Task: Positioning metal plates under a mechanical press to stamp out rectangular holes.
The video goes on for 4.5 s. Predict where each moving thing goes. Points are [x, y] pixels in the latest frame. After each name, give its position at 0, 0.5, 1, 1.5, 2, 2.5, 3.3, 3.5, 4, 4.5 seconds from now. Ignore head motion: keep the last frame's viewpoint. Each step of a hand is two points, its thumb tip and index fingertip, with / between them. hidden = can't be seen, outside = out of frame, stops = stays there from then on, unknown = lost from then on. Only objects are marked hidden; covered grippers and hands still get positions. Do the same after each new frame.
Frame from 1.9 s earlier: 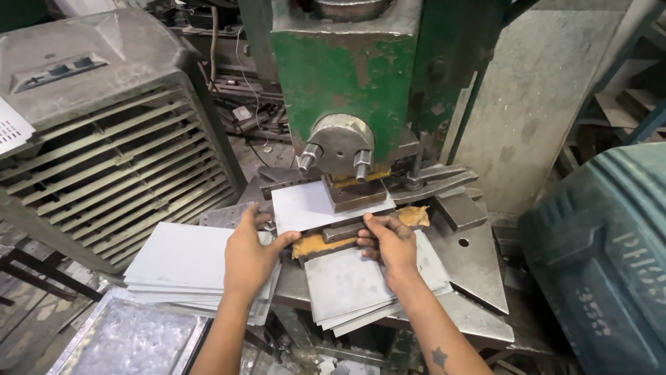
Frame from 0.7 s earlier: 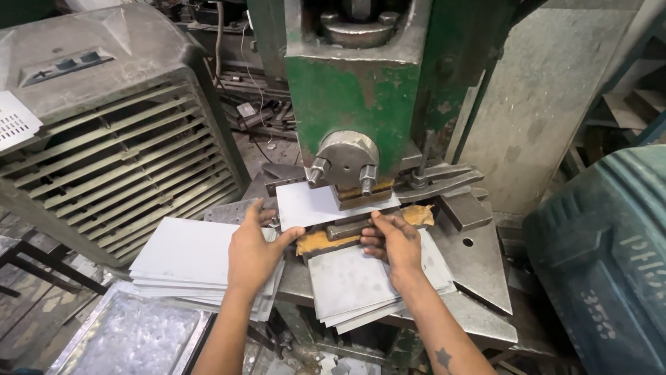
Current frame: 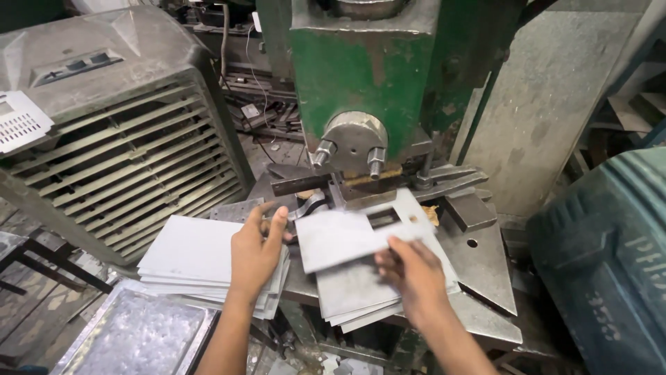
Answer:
gray rectangular metal plate: [363, 231] [380, 271] [377, 276] stops
gray rectangular metal plate: [206, 250] [217, 247] [323, 261] [335, 211] [334, 206] [339, 202] [341, 201] [341, 201] [341, 203] [361, 234]
left hand: [285, 211]/[274, 204] [224, 201]/[218, 199] [313, 240]/[282, 227] [314, 249]/[266, 216] [304, 235]/[263, 214] [309, 232]/[265, 209] [303, 229]/[265, 208] [303, 229]/[267, 207] [305, 235]/[274, 204] [275, 211]/[268, 206]
right hand: [393, 240]/[390, 246] [403, 287]/[401, 308] [350, 287]/[344, 284] [375, 223]/[373, 225] [371, 215]/[371, 226] [376, 213]/[376, 224] [377, 212]/[378, 223] [377, 212]/[378, 222] [377, 213]/[377, 222] [390, 238]/[391, 245]

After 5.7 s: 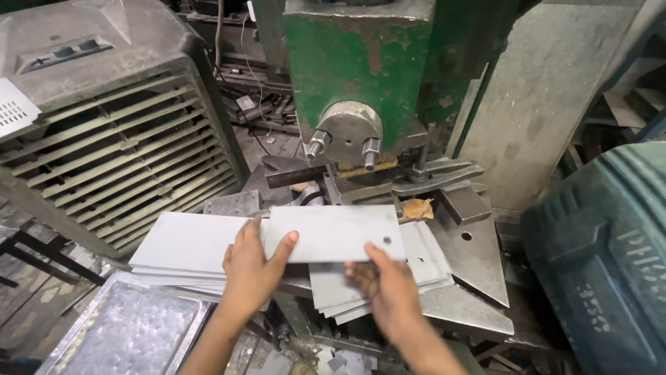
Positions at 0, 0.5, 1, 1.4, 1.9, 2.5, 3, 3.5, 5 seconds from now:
gray rectangular metal plate: [333, 233] [324, 196] [337, 193] [335, 191] [335, 192] [336, 191] [333, 192] [363, 241] [368, 264]
gray rectangular metal plate: [198, 243] [198, 243] [198, 243] [198, 243] [198, 243] [198, 243] [198, 243] [198, 243] [327, 206]
left hand: [292, 236]/[254, 215] [298, 240]/[252, 204] [309, 242]/[273, 191] [298, 221]/[256, 193] [298, 221]/[259, 196] [298, 219]/[257, 194] [298, 222]/[253, 186] [277, 206]/[256, 191] [301, 239]/[262, 207]
right hand: [367, 245]/[357, 255] [353, 209]/[353, 214] [368, 205]/[369, 215] [365, 205]/[367, 215] [366, 204]/[368, 213] [367, 203]/[368, 213] [367, 202]/[367, 212] [385, 251]/[386, 261] [371, 211]/[371, 216]

